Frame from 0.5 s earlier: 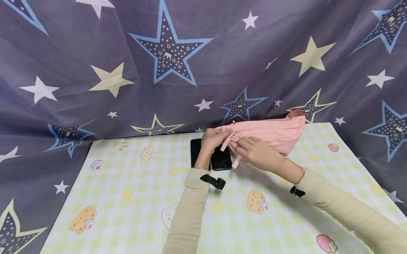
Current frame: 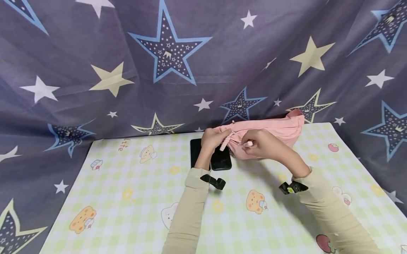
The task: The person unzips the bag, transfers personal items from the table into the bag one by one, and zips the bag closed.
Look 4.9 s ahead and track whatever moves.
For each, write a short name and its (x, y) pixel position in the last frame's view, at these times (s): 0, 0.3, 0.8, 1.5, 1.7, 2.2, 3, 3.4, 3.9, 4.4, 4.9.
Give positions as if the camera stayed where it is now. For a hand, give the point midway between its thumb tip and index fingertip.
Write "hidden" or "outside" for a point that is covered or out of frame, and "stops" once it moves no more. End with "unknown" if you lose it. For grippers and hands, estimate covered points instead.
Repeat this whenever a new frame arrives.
right hand: (240, 146) (243, 144) (248, 145) (254, 147) (256, 148) (261, 149) (275, 148) (279, 146) (289, 145) (298, 140) (305, 135)

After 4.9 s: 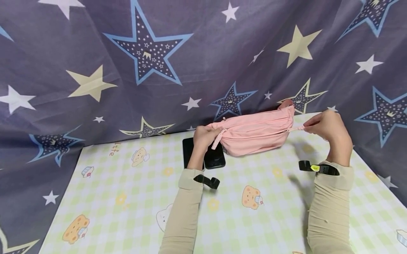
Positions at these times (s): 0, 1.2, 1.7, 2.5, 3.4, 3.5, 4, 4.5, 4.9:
pink fabric waist bag: (254, 132) (255, 133) (256, 132) (256, 132) (255, 133) (256, 134) (256, 134) (255, 140) (260, 147)
left hand: (215, 133) (215, 132) (214, 133) (214, 132) (211, 131) (214, 128) (246, 128) (243, 122) (246, 136)
right hand: (297, 127) (305, 116) (294, 123) (268, 131) (261, 137) (261, 138) (263, 138) (272, 126) (274, 118)

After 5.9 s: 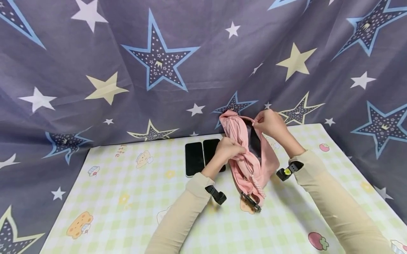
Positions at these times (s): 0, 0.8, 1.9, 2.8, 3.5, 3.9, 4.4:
left hand: (240, 151) (232, 146) (232, 145) (230, 143) (196, 126) (189, 133) (191, 143)
right hand: (250, 125) (261, 136) (257, 135) (255, 138) stops

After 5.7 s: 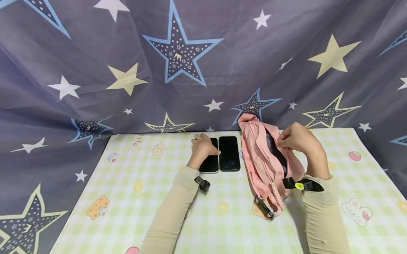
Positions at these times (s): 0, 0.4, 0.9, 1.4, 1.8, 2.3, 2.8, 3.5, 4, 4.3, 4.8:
smartphone in pale case: (209, 157) (209, 157) (209, 157) (209, 157) (209, 157) (212, 155) (211, 142) (214, 121) (222, 124) (230, 128) (245, 137)
left hand: (205, 143) (205, 144) (206, 141) (207, 141) (206, 139) (203, 140) (204, 138) (207, 119) (212, 116) (220, 121) unknown

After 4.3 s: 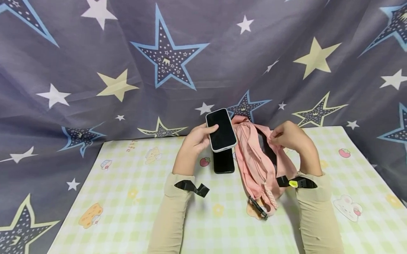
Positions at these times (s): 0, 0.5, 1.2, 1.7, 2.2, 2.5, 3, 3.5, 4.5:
smartphone in pale case: (221, 130) (235, 138) (254, 149) (250, 152) (259, 148) (260, 151) (262, 150) (263, 147) (266, 145)

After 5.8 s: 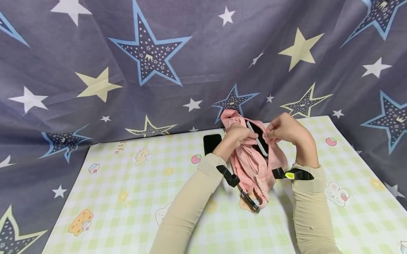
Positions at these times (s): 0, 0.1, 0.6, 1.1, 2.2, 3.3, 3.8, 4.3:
left hand: (250, 136) (249, 137) (244, 139) (244, 141) (213, 129) (208, 140) stops

